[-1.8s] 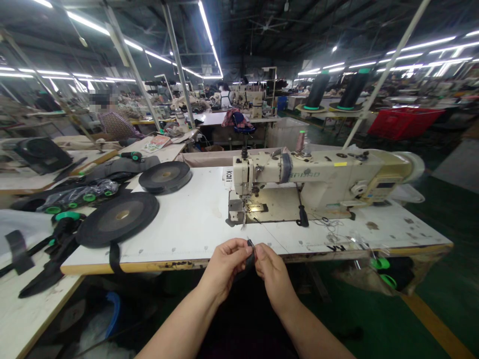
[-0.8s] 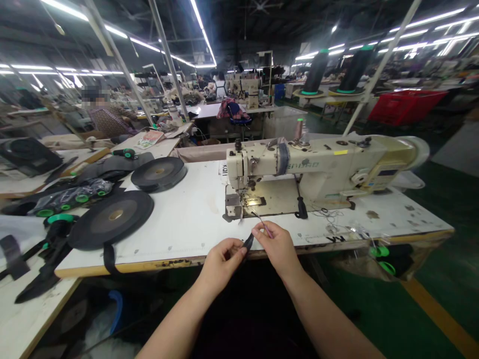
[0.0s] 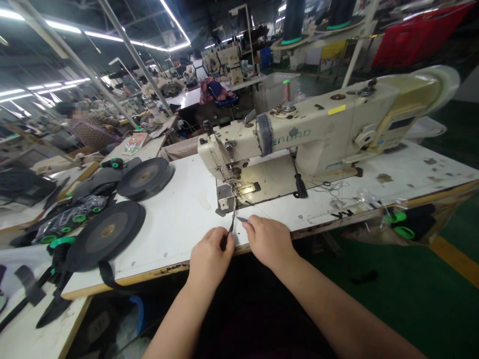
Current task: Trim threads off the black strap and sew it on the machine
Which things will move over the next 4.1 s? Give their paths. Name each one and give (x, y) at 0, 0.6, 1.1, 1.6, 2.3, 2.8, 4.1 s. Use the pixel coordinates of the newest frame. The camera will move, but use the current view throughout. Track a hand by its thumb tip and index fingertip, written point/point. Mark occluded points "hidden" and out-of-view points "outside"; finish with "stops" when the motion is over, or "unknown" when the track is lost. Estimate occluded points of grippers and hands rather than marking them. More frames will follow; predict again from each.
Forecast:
black strap: (227, 236) (229, 233) (230, 235) (232, 233) (230, 226) (229, 226) (227, 232)
pink thread snips: (243, 220) (241, 219) (240, 218) (240, 217) (243, 211) (243, 206) (245, 198)
left hand: (229, 234)/(227, 238) (231, 233)/(229, 236) (232, 234)/(230, 237) (233, 230)/(232, 234) (233, 223)/(230, 226) (236, 224)/(231, 224) (236, 228)/(233, 232)
right hand: (247, 223)/(252, 227) (244, 219)/(249, 224) (244, 220)/(249, 225) (244, 219)/(250, 225) (246, 214)/(251, 218) (244, 210)/(248, 213) (248, 199)/(250, 204)

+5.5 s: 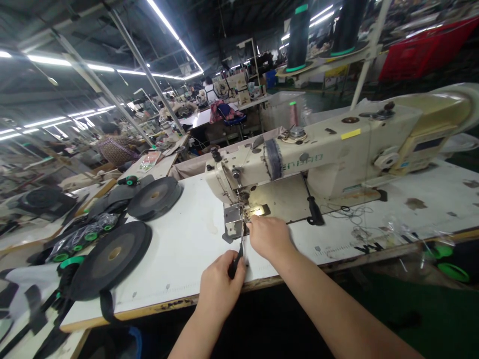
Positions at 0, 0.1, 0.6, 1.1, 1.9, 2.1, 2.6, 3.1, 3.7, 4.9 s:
black strap: (235, 264) (235, 264) (235, 265) (234, 266) (236, 264) (235, 264) (237, 261) (236, 254) (234, 257) (233, 257)
pink thread snips: (248, 221) (248, 221) (247, 223) (245, 222) (248, 223) (248, 221) (251, 223) (243, 216) stops
left hand: (241, 259)/(239, 266) (240, 259)/(239, 266) (238, 259)/(238, 267) (236, 261)/(236, 269) (235, 262)/(234, 269) (235, 262)/(235, 270) (234, 263)/(235, 272) (233, 266)/(234, 272) stops
right hand: (252, 223)/(255, 227) (252, 224)/(255, 227) (251, 224)/(254, 227) (250, 223)/(255, 229) (250, 225)/(255, 231) (249, 224)/(254, 230) (251, 225)/(256, 232) (241, 217)/(249, 220) (238, 216)/(246, 220) (237, 218)/(245, 221)

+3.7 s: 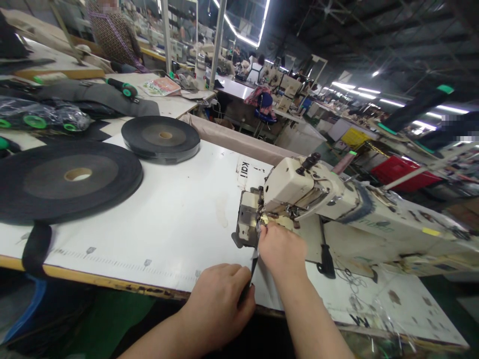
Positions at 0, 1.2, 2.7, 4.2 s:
pink thread snips: (263, 224) (264, 226) (262, 224) (323, 269)
right hand: (265, 227)/(269, 236) (264, 229)/(269, 236) (264, 227)/(268, 235) (274, 233)/(274, 237)

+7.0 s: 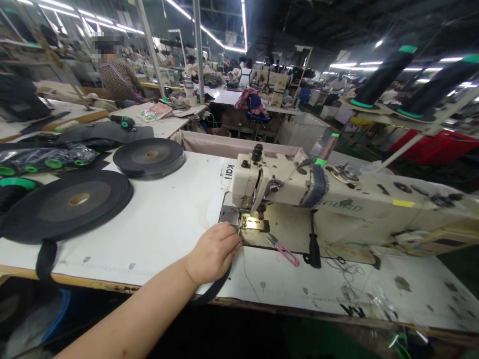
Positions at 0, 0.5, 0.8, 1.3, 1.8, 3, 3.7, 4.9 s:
black strap: (216, 287) (213, 294) (221, 277) (232, 254) (232, 254) (232, 254) (210, 293) (218, 294)
left hand: (239, 243)/(239, 250) (235, 255)/(247, 254) (235, 273)/(250, 263) (244, 306)/(256, 295) (240, 317)/(253, 303) (230, 224)/(229, 228) (217, 237)/(217, 238) (218, 244)/(216, 249)

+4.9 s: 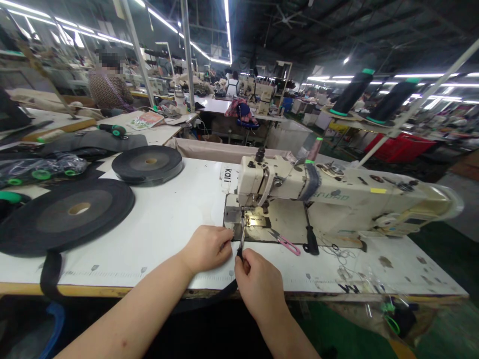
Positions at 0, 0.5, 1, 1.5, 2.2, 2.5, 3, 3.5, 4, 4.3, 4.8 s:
pink thread snips: (287, 244) (287, 244) (287, 244) (287, 244) (287, 244) (287, 244) (287, 244) (276, 246) (283, 233) (266, 214) (261, 215)
left hand: (226, 241)/(225, 246) (225, 241)/(224, 246) (224, 240)/(223, 244) (224, 239)/(222, 243) (225, 238)/(224, 243) (225, 238)/(224, 242) (225, 238)/(224, 242) (226, 234)/(225, 238) (229, 231)/(224, 236) stops
right hand: (241, 259)/(243, 268) (242, 256)/(244, 266) (242, 255)/(244, 264) (242, 261)/(242, 266) (242, 261)/(242, 267) (242, 262)/(242, 268) (241, 259)/(242, 267) (273, 244)/(271, 244) (291, 238)/(287, 240) (267, 216)/(269, 216) (264, 214)/(264, 218)

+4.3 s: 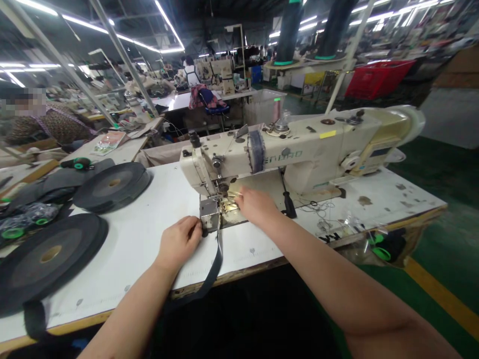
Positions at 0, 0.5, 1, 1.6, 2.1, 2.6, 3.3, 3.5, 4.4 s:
pink thread snips: (234, 195) (231, 199) (227, 200) (225, 202) (224, 198) stops
left hand: (200, 224)/(199, 230) (200, 223)/(200, 229) (201, 224)/(200, 230) (200, 224)/(200, 228) (196, 219)/(199, 214) (209, 199)/(208, 200) (217, 199)/(217, 199) (216, 198)/(219, 197) (217, 197)/(218, 193)
right hand: (237, 197)/(241, 197) (234, 196)/(239, 200) (229, 200)/(233, 202) stops

